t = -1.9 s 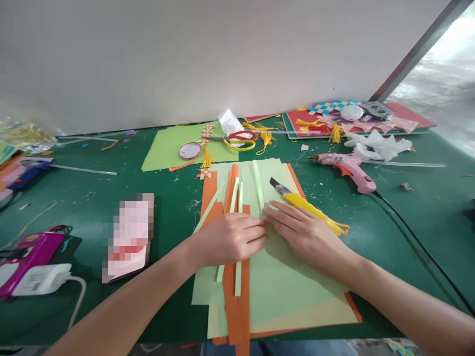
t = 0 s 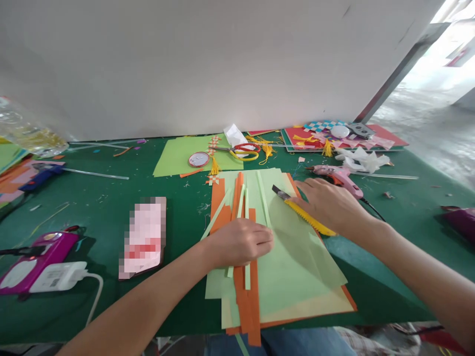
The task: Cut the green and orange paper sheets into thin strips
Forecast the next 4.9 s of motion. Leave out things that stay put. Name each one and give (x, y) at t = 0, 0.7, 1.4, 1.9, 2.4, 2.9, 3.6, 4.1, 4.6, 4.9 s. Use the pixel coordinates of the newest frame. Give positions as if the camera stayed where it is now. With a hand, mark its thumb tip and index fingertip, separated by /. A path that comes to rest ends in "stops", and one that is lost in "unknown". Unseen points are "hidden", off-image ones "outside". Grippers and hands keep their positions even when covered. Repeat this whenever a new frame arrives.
yellow utility knife: (302, 211) (322, 230) (319, 257) (318, 259) (318, 261) (311, 280) stops
right hand: (295, 196)/(297, 189) (325, 238)/(309, 220) (328, 269)/(303, 248) (326, 270)/(304, 249) (325, 270)/(303, 250) (321, 289)/(300, 266) (320, 293)/(299, 268) (317, 289)/(297, 265) stops

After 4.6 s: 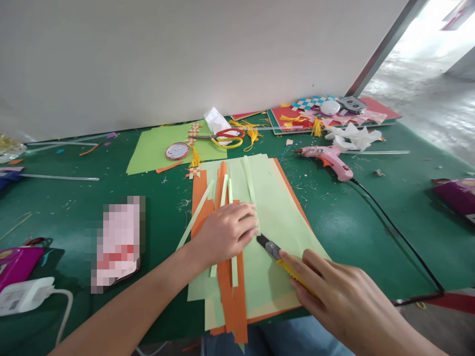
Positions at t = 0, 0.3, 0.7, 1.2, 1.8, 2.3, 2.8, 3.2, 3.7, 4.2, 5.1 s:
yellow utility knife: (296, 274) (297, 274) (297, 274) (296, 274) (295, 268) (294, 265) (292, 262) (292, 261) (295, 256) (304, 264) (292, 256)
right hand: (305, 279)/(283, 257) (304, 279)/(284, 257) (305, 281)/(284, 257) (303, 279)/(284, 256) (303, 271)/(283, 251) (301, 269)/(283, 248) (300, 263)/(282, 245) (301, 262)/(280, 243) (305, 259)/(286, 240) (313, 274)/(294, 251) (296, 258)/(279, 238)

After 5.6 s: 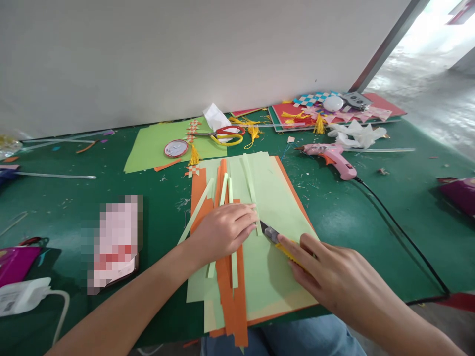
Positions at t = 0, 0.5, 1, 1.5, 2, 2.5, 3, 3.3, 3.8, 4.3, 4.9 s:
yellow utility knife: (292, 257) (291, 257) (292, 256) (292, 252) (291, 251) (292, 252) (291, 248) (291, 245) (288, 238) (292, 247) (291, 244)
left hand: (255, 226)/(260, 222) (254, 225)/(258, 223) (255, 226)/(258, 224) (254, 226)/(258, 224) (252, 231)/(262, 224) (250, 242)/(260, 231) (252, 244)/(260, 232) (251, 245)/(259, 232) (252, 244)/(258, 232) (259, 230)/(261, 220) (257, 223)/(264, 204)
right hand: (299, 258)/(279, 238) (297, 258)/(280, 238) (299, 256)/(281, 237) (297, 252)/(279, 233) (297, 251)/(279, 233) (295, 251)/(279, 232) (296, 247)/(278, 228) (294, 243)/(277, 226) (291, 237)/(275, 220) (294, 246)/(275, 227) (292, 242)/(275, 222)

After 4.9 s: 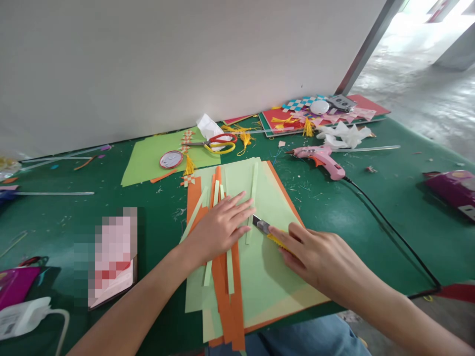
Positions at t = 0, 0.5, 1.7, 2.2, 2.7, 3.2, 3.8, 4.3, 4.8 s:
yellow utility knife: (286, 248) (289, 242) (295, 257) (296, 262) (298, 262) (298, 263) (304, 288) stops
folded light green paper strip: (252, 199) (251, 199) (249, 208) stops
left hand: (251, 229)/(258, 210) (258, 242)/(260, 210) (253, 234)/(258, 214) (250, 230)/(258, 217) (250, 232)/(254, 223) (253, 245)/(251, 229) unknown
right hand: (287, 246)/(269, 227) (290, 242)/(273, 226) (300, 260)/(280, 245) (300, 267)/(283, 252) (302, 267)/(283, 251) (304, 270)/(284, 252) (313, 295)/(287, 275) stops

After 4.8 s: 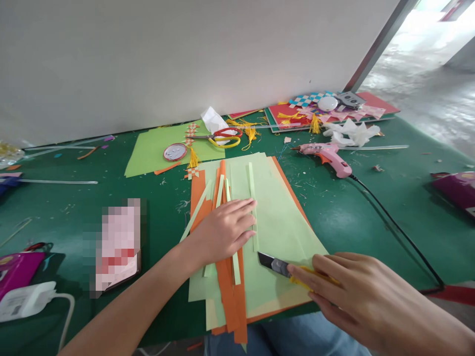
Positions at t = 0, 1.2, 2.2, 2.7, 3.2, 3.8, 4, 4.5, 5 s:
yellow utility knife: (307, 283) (304, 266) (299, 251) (297, 249) (295, 245) (297, 243) (298, 243) (298, 240) (299, 235)
left hand: (254, 232)/(254, 224) (253, 235)/(260, 221) (252, 232)/(258, 219) stops
right hand: (317, 289)/(291, 271) (312, 272)/(290, 255) (304, 256)/(287, 243) (303, 254)/(282, 237) (300, 249)/(281, 234) (303, 247)/(283, 234) (304, 247)/(284, 232) (303, 244)/(283, 230) (305, 241)/(286, 228)

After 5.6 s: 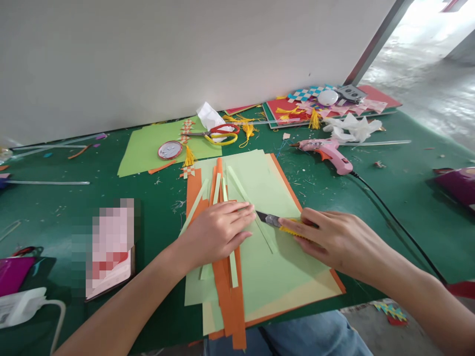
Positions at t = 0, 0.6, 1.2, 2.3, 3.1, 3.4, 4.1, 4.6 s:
yellow utility knife: (295, 230) (295, 231) (297, 242) (297, 239) (292, 232) (290, 230) (285, 221) (289, 232)
folded light green paper strip: (250, 207) (252, 209) (255, 220) (255, 220) (255, 219) (255, 219) (255, 220) (258, 230)
left hand: (251, 233)/(259, 216) (252, 236)/(259, 218) (259, 234)/(252, 220) (258, 235)/(251, 219) (258, 235)/(252, 219) (258, 236)/(252, 219) (257, 236)/(251, 219) (260, 242)/(256, 225)
right hand: (301, 234)/(284, 224) (298, 237)/(281, 224) (302, 249)/(283, 233) (300, 245)/(282, 230) (296, 236)/(278, 224) (293, 234)/(276, 222) (287, 225)/(274, 214) (292, 236)/(276, 223)

